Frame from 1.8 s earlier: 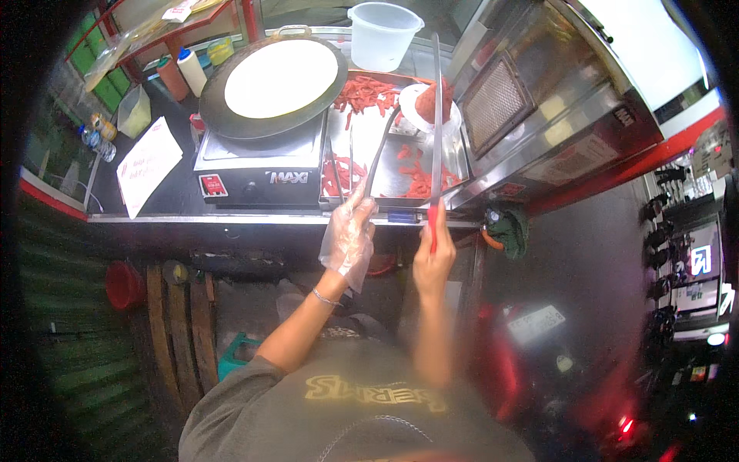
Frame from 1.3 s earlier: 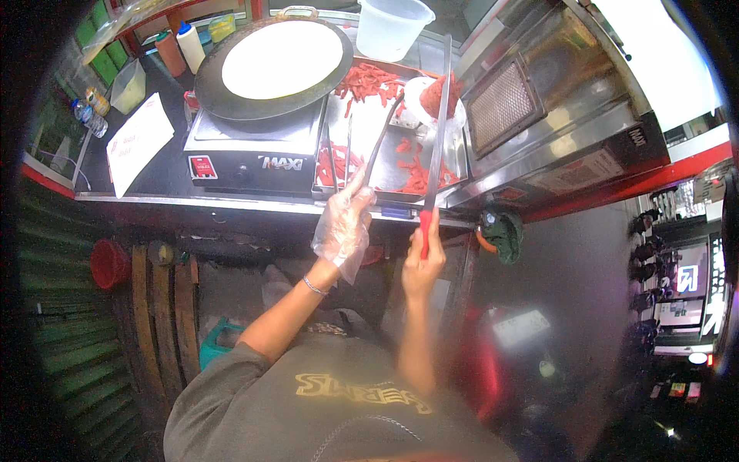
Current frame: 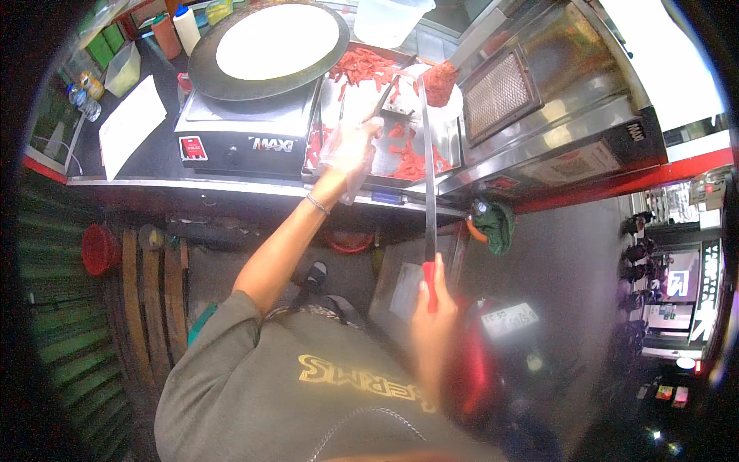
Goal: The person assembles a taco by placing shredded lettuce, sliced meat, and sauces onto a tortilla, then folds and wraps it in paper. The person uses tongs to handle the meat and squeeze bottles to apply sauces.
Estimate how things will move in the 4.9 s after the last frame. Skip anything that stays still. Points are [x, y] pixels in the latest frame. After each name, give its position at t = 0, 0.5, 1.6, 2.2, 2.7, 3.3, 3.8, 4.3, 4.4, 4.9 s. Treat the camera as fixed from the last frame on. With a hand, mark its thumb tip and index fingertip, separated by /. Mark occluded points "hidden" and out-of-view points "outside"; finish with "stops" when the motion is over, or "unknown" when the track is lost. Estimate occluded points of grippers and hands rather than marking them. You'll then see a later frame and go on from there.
long knife with red handle: [431, 199] [434, 207] [423, 183] [449, 87] [448, 85] [440, 109] [433, 146] [450, 95] [446, 91] [437, 129]
metal spatula: [376, 110] [378, 106] [363, 134] [373, 145] [375, 150] [374, 141] [372, 127] [373, 141] stops
left hand: [378, 126]/[383, 123] [381, 116]/[382, 124] [346, 182]/[358, 165] [356, 193]/[356, 167] [359, 200]/[358, 173] [362, 190]/[358, 165] [367, 167]/[362, 146] [363, 189]/[362, 163] [364, 188]/[363, 163] [367, 178]/[368, 159]
right hand: [425, 274]/[440, 243] [433, 289]/[445, 257] [415, 277]/[428, 251] [432, 159]/[450, 133] [430, 157]/[448, 131] [421, 191]/[441, 166] [412, 218]/[433, 194] [431, 171]/[450, 145] [428, 170]/[448, 144] [419, 213]/[436, 190]

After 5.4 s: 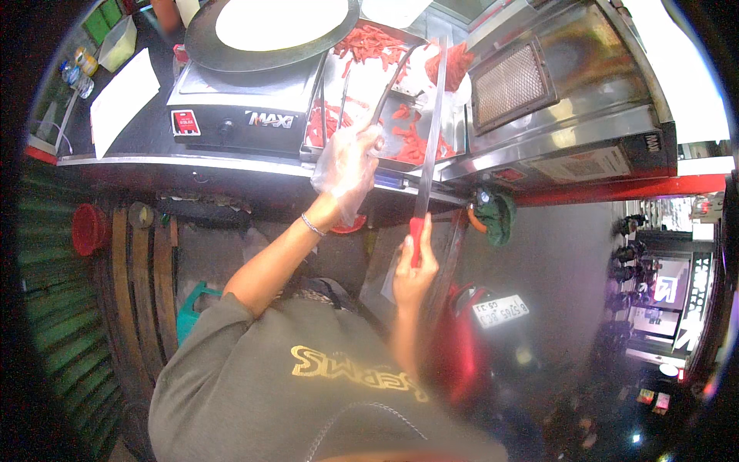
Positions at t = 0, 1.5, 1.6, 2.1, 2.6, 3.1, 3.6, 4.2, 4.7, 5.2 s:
long knife with red handle: [432, 150] [432, 188] [428, 191] [458, 95] [449, 104] [431, 151] [434, 158] [437, 188] [433, 193] [467, 75]
metal spatula: [383, 98] [383, 88] [381, 91] [382, 126] [381, 115] [384, 97] [388, 87] [389, 80] [371, 103] [375, 124]
left hand: [372, 158]/[378, 148] [378, 110]/[377, 117] [370, 125]/[372, 125] [361, 179]/[363, 157] [367, 157]/[374, 157] [380, 126]/[378, 141] [385, 106]/[382, 122] [388, 93]/[385, 110] [352, 155]/[359, 137] [361, 182]/[363, 163]
right hand: [413, 227]/[433, 203] [428, 276]/[442, 247] [428, 281]/[441, 253] [437, 174]/[457, 148] [423, 193]/[441, 171] [414, 226]/[430, 204] [425, 255]/[439, 226] [429, 282]/[444, 252] [426, 278]/[440, 250] [452, 146]/[469, 118]

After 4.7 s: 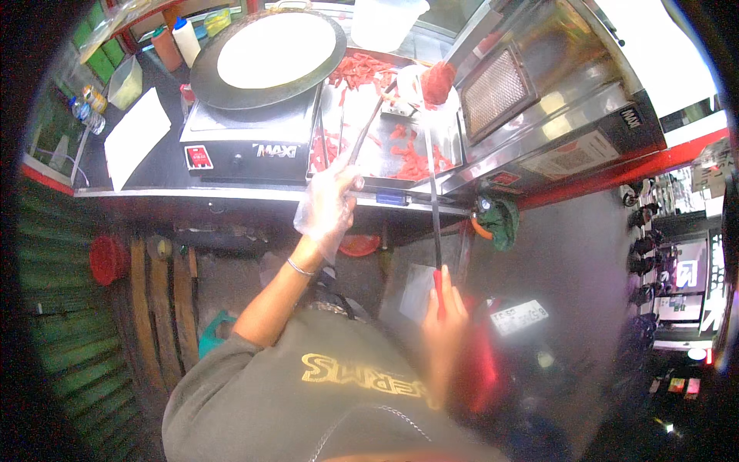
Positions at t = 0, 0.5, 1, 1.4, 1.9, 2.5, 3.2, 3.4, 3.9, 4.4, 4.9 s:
long knife with red handle: [434, 206] [450, 89] [446, 94] [410, 139] [324, 72] [342, 89] [372, 121] [393, 110] [375, 113] [318, 50] [382, 130]
metal spatula: [366, 127] [373, 147] [358, 136] [239, 99] [194, 91] [217, 79] [247, 67] [244, 68] [206, 66] [188, 57] [205, 71]
round tortilla: [277, 51] [277, 51] [277, 51] [275, 50] [280, 33] [259, 52] [265, 51] [263, 48] [255, 50] [256, 37] [256, 61]
left hand: [354, 177]/[359, 160] [364, 201]/[365, 184] [352, 195]/[346, 170] [239, 150]/[230, 126] [188, 140]/[182, 110] [203, 128]/[202, 95] [228, 94]/[242, 74] [212, 105]/[225, 78] [188, 104]/[194, 81] [168, 102]/[170, 80] [174, 116]/[181, 93]
right hand: [435, 288]/[445, 259] [445, 158]/[458, 130] [444, 169]/[458, 142] [471, 213]/[463, 184] [355, 140]/[358, 108] [407, 184]/[402, 142] [438, 234]/[442, 202] [442, 220]/[446, 191] [442, 199]/[442, 179] [366, 96]/[364, 80] [444, 186]/[435, 147]

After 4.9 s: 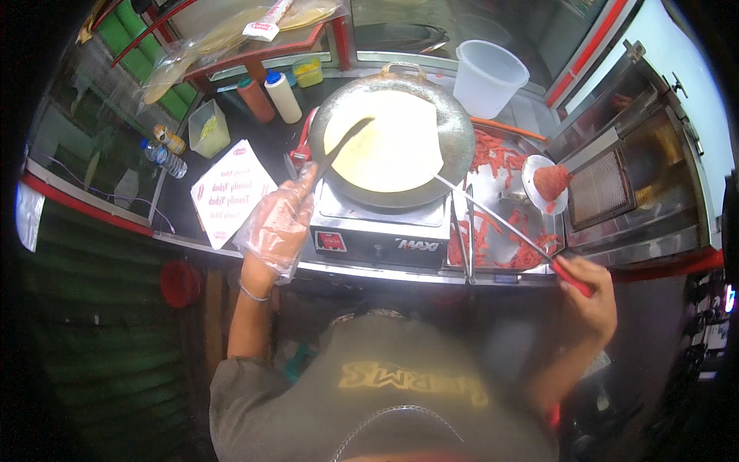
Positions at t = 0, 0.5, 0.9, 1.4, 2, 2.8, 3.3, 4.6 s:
long knife with red handle: [515, 233] [515, 212] [538, 225] [556, 187] [540, 232] [539, 264] [539, 285] [555, 205]
metal spatula: [333, 152] [355, 171] [491, 225] [502, 235] [501, 221] [502, 207] [504, 194] [502, 235]
left hand: [303, 201]/[306, 174] [333, 222]/[333, 190] [470, 270]/[463, 240] [488, 283]/[483, 259] [496, 257]/[489, 235] [501, 229]/[497, 212] [496, 227]/[495, 227] [489, 287]/[481, 261]
right hand: [560, 288]/[558, 255] [553, 302]/[560, 273] [521, 304]/[538, 281] [538, 261]/[553, 238] [523, 298]/[540, 277] [529, 343]/[541, 319] [529, 359]/[540, 336] [540, 275]/[555, 252]

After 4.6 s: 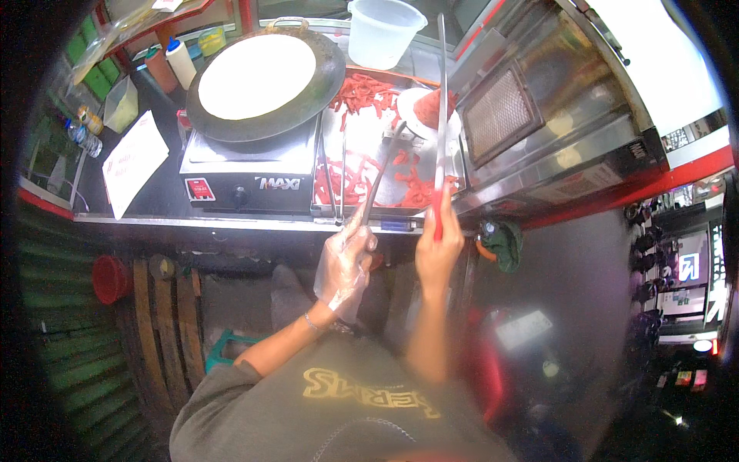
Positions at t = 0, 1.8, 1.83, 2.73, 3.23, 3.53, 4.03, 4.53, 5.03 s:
long knife with red handle: [441, 133] [425, 241] [423, 241] [444, 119] [440, 154] [436, 160] [430, 203] [432, 198] [432, 237]
metal spatula: [380, 171] [361, 158] [359, 161] [380, 181] [379, 170] [375, 165] [378, 143] [381, 136] [369, 147]
left hand: [368, 230]/[362, 204] [356, 187]/[359, 175] [349, 197]/[353, 184] [367, 235]/[363, 208] [368, 224]/[363, 200] [370, 217]/[365, 188] [372, 175]/[377, 165] [375, 158]/[379, 178] [360, 193]/[359, 174]
right hand: [433, 215]/[448, 187] [431, 323]/[440, 296] [429, 327]/[438, 299] [436, 190]/[450, 164] [427, 237]/[443, 211] [421, 257]/[438, 232] [422, 274]/[438, 248] [430, 290]/[443, 262] [437, 313]/[445, 286]

